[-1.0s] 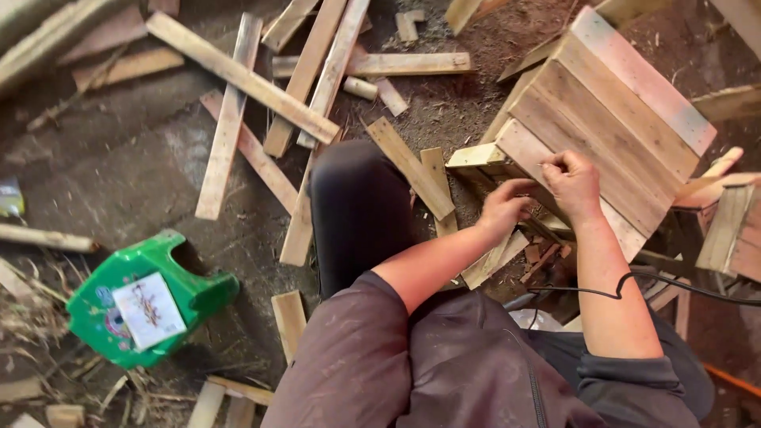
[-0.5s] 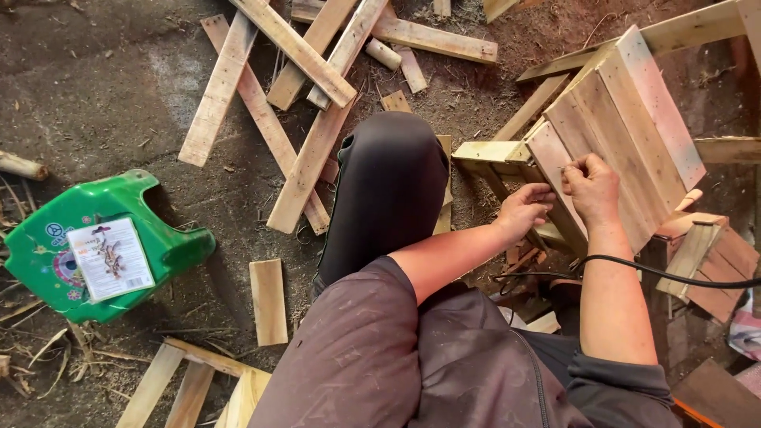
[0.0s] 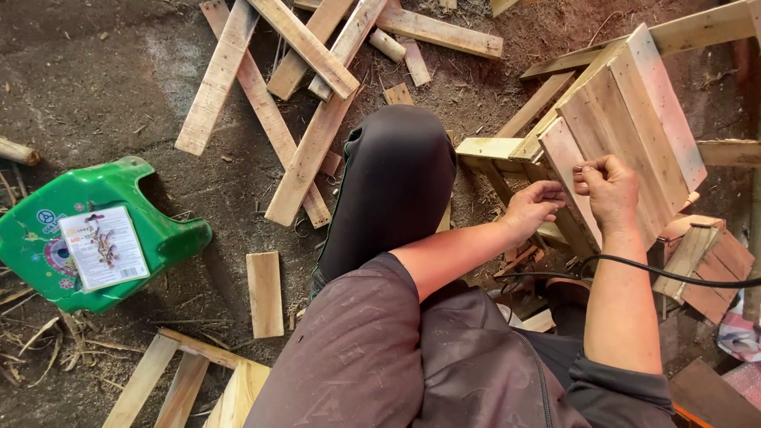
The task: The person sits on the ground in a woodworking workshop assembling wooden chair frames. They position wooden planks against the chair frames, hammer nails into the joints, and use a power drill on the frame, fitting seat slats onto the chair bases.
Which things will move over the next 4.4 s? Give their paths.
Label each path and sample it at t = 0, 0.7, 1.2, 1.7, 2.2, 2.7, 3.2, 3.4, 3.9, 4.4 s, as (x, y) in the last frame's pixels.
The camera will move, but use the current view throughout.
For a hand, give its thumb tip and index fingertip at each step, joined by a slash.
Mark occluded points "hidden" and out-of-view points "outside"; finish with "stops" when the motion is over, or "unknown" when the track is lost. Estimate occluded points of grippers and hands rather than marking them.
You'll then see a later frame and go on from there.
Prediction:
pale wooden seat slat: (578, 187) (580, 184) (613, 195) (630, 204) (633, 208) (600, 207) (620, 228) (616, 224) (588, 213) (598, 212)
left hand: (556, 206)/(562, 186) (554, 203)/(559, 184) (554, 198)/(553, 183) (559, 152)/(553, 112) (558, 156)/(552, 116) (564, 202)/(559, 164) (557, 238)/(545, 235) (544, 230)/(534, 225) (512, 224)/(493, 209) (540, 211)/(505, 196)
right hand: (587, 170)/(586, 171) (582, 171)/(579, 169) (575, 173)/(574, 167) (646, 265)/(644, 265) (641, 259)/(641, 261) (629, 260)/(627, 262) (640, 268)/(638, 268) (643, 271)/(644, 270) (644, 268)/(645, 270) (629, 259)/(627, 258)

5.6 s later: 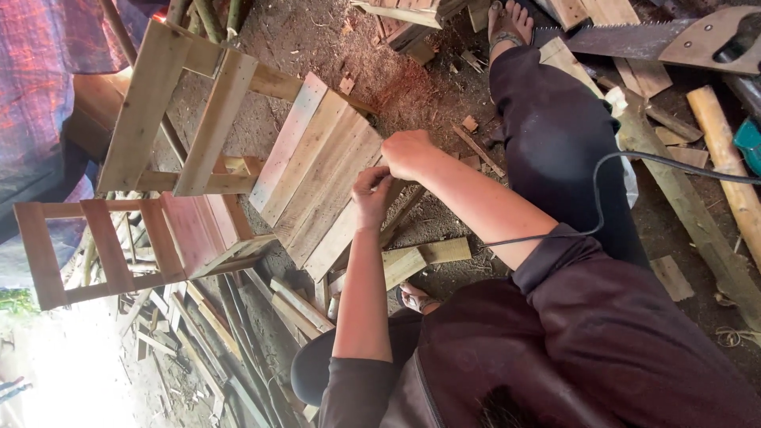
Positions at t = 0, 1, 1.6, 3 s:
right hand: (397, 161)/(399, 163) (395, 135)/(393, 140) (566, 197)/(565, 200) (535, 185)/(542, 187)

